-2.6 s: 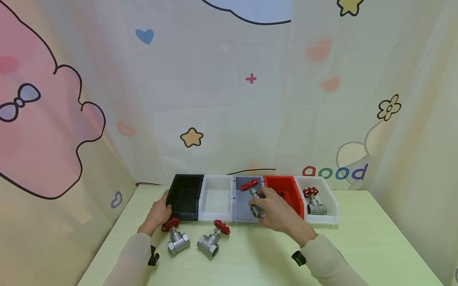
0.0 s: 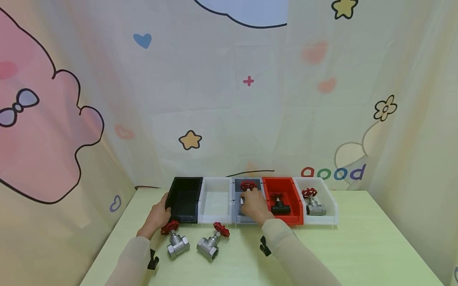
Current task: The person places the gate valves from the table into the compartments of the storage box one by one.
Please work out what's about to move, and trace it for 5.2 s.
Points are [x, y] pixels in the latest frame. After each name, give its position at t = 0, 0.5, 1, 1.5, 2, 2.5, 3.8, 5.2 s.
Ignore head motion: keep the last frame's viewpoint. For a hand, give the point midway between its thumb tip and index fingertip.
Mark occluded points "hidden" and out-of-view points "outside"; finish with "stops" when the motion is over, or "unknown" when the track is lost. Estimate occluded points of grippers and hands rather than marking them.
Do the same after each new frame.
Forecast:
right hand: [243, 198] [243, 200] [242, 199] [242, 200] [242, 202] [242, 198] [244, 190] [287, 188]

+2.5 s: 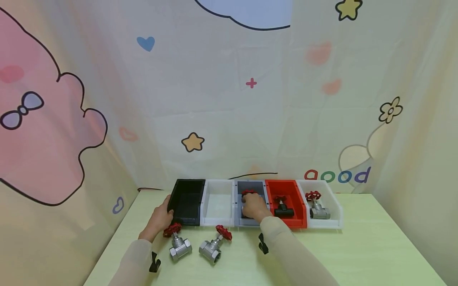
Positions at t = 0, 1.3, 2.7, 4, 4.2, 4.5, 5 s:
right hand: [245, 201] [247, 192] [291, 190] [328, 197] [330, 198] [332, 200] [333, 201]

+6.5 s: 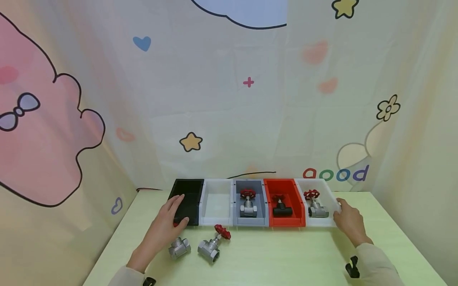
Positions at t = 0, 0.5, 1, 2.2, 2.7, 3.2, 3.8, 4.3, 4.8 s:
left hand: [191, 202] [198, 211] [209, 226] [217, 249] [219, 250] [219, 249] stops

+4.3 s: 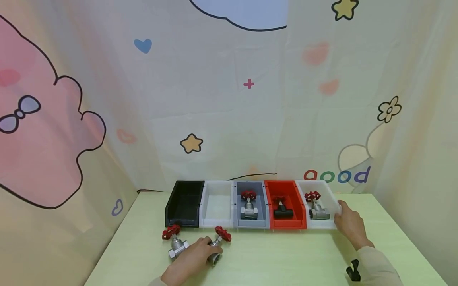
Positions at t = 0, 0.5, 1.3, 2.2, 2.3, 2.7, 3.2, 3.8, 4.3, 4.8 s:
silver gate valve with red handwheel: [215, 245] [216, 245] [212, 228] [210, 208] [211, 206] [213, 201] [216, 196] [218, 197] [218, 199] [219, 201]
left hand: [220, 250] [221, 248] [216, 235] [217, 215] [218, 214] [221, 208] [223, 202] [225, 203] stops

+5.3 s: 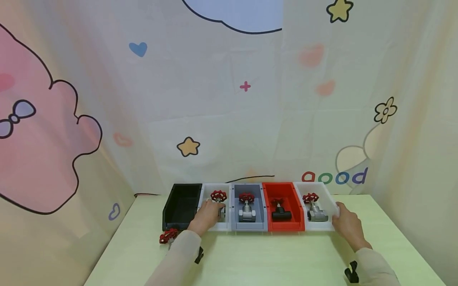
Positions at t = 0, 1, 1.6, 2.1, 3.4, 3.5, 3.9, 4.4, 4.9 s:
left hand: [225, 207] [224, 206] [226, 206] [227, 199] [231, 202] [230, 202] [226, 204] [218, 212] [207, 220]

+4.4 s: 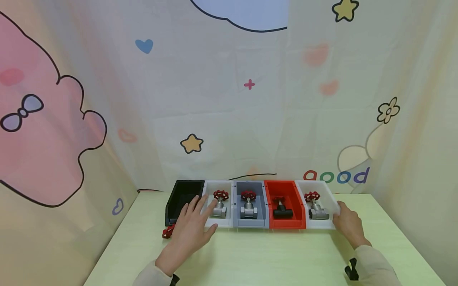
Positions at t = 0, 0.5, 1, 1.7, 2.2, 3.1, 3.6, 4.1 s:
silver gate valve with red handwheel: [168, 234] [168, 234] [168, 234] [168, 234] [168, 234] [178, 241] stops
left hand: [220, 208] [210, 216] [197, 222] [189, 233] [190, 239] stops

